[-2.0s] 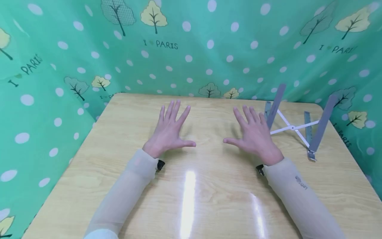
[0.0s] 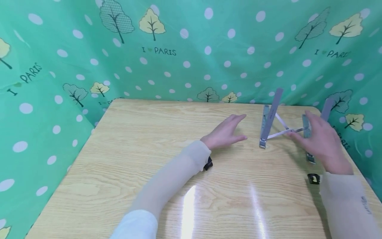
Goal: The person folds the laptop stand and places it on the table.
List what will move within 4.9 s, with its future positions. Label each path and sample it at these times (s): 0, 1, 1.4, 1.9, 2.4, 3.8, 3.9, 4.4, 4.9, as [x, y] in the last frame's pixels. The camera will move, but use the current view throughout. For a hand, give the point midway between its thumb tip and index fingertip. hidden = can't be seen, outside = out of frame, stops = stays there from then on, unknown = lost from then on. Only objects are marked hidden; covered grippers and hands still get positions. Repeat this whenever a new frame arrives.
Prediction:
gray folding laptop stand: [289, 131] [289, 131] [292, 131] [292, 130] [291, 130] [284, 128] [283, 128] [280, 128] [277, 127]
left hand: [246, 126] [259, 123] [265, 123] [270, 123] [267, 121] [260, 118] [259, 117] [256, 117] [253, 117]
right hand: [298, 122] [318, 123] [326, 123] [322, 125] [321, 124] [314, 122] [313, 122] [309, 123] [305, 122]

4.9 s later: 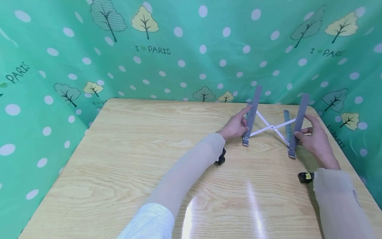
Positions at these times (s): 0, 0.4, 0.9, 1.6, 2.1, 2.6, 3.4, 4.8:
gray folding laptop stand: [272, 127] [268, 127] [265, 127] [259, 125] [255, 125] [250, 124] [243, 123] [236, 122]
left hand: [249, 117] [245, 117] [241, 116] [236, 116] [231, 116] [226, 116] [219, 116] [212, 115]
right hand: [301, 122] [297, 121] [293, 120] [286, 119] [282, 119] [277, 117] [269, 115] [261, 113]

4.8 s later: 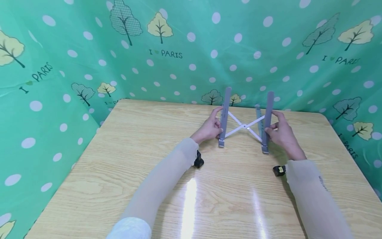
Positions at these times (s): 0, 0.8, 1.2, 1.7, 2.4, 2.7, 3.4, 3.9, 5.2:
gray folding laptop stand: [245, 126] [241, 125] [237, 125] [234, 125] [231, 125] [231, 124] [228, 125] [224, 125] [218, 127]
left hand: [221, 118] [216, 118] [213, 118] [209, 118] [207, 113] [208, 111] [204, 112] [200, 113] [194, 114]
right hand: [271, 118] [265, 117] [261, 117] [257, 116] [256, 112] [255, 109] [252, 111] [248, 111] [241, 113]

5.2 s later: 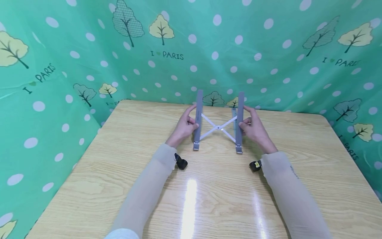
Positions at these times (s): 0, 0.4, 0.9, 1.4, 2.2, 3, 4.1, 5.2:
left hand: [195, 115] [194, 115] [194, 117] [193, 117] [193, 117] [196, 120] [203, 122] [206, 124]
right hand: [242, 114] [242, 113] [242, 116] [242, 116] [241, 117] [230, 118] [221, 120] [219, 121]

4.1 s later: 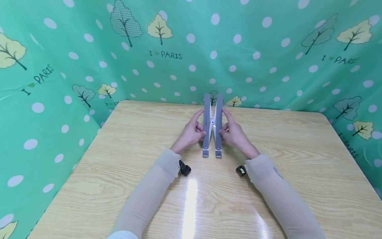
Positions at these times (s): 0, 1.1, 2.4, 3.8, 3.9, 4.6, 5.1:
left hand: [202, 121] [205, 123] [205, 135] [202, 140] [201, 140] stops
right hand: [220, 119] [218, 120] [222, 106] stops

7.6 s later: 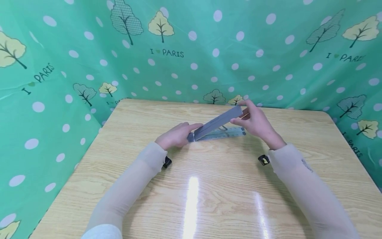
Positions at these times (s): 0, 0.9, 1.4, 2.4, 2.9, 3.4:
left hand: [192, 133] [187, 135] [186, 135] [187, 127] stops
right hand: [234, 111] [238, 112] [239, 113] [236, 126] [234, 128] [233, 125]

